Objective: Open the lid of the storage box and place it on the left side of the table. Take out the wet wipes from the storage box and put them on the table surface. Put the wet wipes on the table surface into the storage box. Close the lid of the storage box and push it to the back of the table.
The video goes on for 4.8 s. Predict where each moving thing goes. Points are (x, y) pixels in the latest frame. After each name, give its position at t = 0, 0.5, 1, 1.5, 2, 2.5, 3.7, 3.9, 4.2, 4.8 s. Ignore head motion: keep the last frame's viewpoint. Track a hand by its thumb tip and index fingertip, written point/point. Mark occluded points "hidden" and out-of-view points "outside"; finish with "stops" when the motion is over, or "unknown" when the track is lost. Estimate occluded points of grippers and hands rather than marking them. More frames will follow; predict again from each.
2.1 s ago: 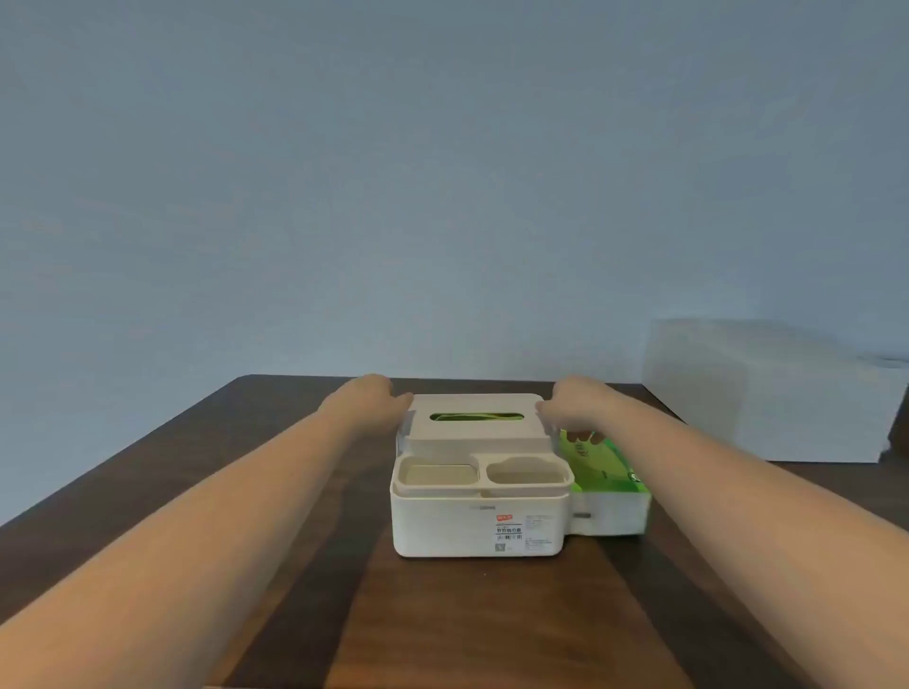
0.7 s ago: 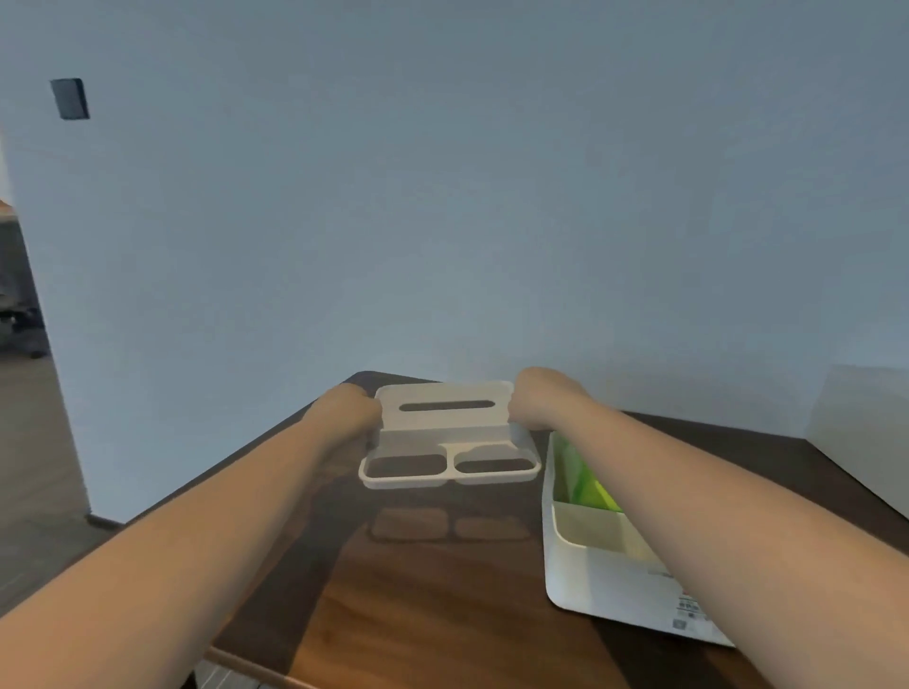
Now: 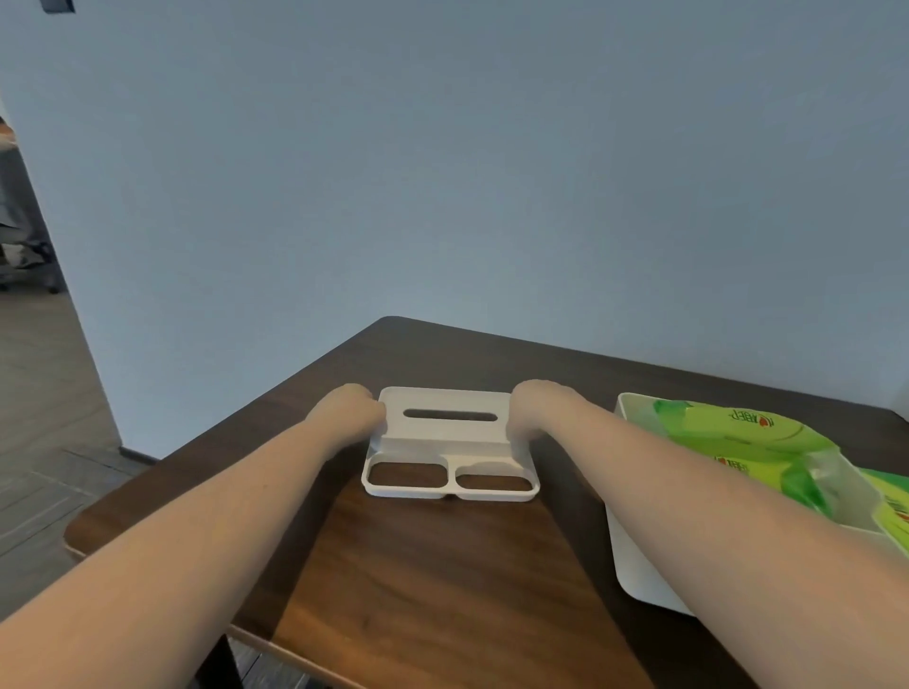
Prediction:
flat green wet wipes pack: (746, 448) (746, 448) (746, 448) (779, 427) (667, 324) (609, 395) (598, 409) stops
thick green and white wipes pack: (888, 504) (888, 504) (888, 504) outside outside (859, 369) (755, 464) stops
left hand: (370, 412)/(370, 425) (418, 370)/(408, 384) (708, 420)/(680, 371) (691, 390)/(686, 398) (594, 326)/(591, 335) (548, 383)/(550, 378) (432, 382)/(422, 361) (391, 394)/(374, 376) (379, 408)/(355, 392) (382, 409)/(379, 415)
right hand: (518, 454)/(520, 430) (540, 372)/(539, 381) (835, 398)/(818, 381) (861, 509)/(882, 471) (841, 515)/(853, 446) (808, 363)/(816, 265) (581, 390)/(576, 371) (520, 399)/(519, 382) (474, 406)/(474, 388) (504, 418)/(509, 406)

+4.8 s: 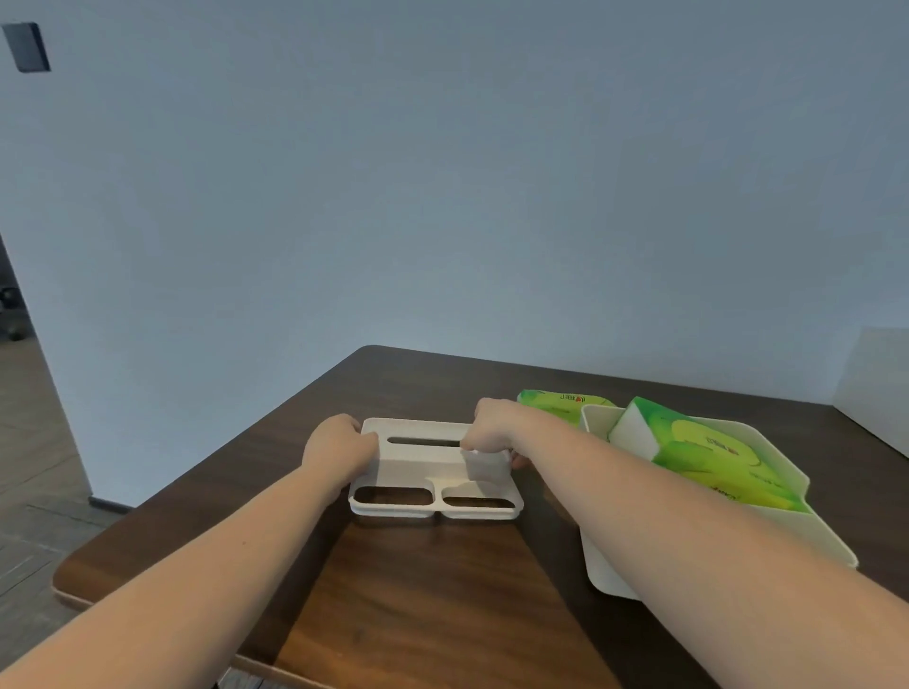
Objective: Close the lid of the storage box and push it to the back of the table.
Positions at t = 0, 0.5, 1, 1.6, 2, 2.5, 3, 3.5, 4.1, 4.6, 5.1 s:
white slotted box lid: (433, 466) (524, 394) (698, 443) (686, 469) (678, 470) (686, 471) (708, 474) (706, 478) (710, 478) (734, 474) (816, 437)
white storage box: (696, 526) (696, 526) (696, 526) (696, 526) (696, 526) (696, 526) (685, 547) (681, 546) (681, 545) (703, 543) (787, 499)
thick green and white wipes pack: (706, 457) (706, 457) (706, 457) (706, 457) (706, 457) (706, 457) (709, 450) (709, 454) (714, 454) (740, 451) (821, 417)
left hand: (363, 436)/(361, 442) (430, 382)/(430, 378) (580, 410)/(590, 408) (577, 435)/(581, 411) (571, 429)/(584, 400) (589, 421)/(610, 443) (615, 472)/(634, 471) (603, 478)/(630, 470) (603, 481)/(623, 495) (623, 487)/(637, 533) (723, 448)/(719, 484)
right hand: (478, 436)/(483, 424) (586, 348)/(582, 346) (761, 423)/(764, 432) (768, 463)/(783, 465) (767, 456)/(749, 446) (768, 461)/(755, 459) (801, 475)/(775, 485) (801, 495)/(772, 516) (810, 504)/(776, 525) (834, 533)/(825, 546) (907, 490)/(900, 504)

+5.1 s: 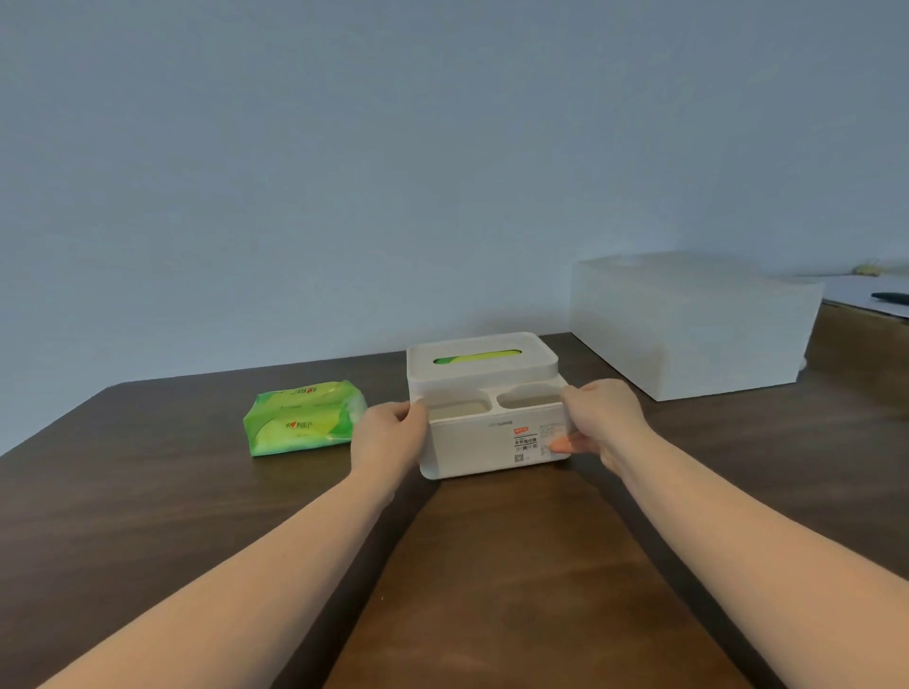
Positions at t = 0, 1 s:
white slotted box lid: (484, 374) (541, 314)
white storage box: (493, 432) (546, 357)
thick green and white wipes pack: (477, 357) (536, 304)
left hand: (417, 405)/(415, 441) (489, 338)/(487, 347)
right hand: (562, 398)/(558, 411) (603, 340)/(596, 341)

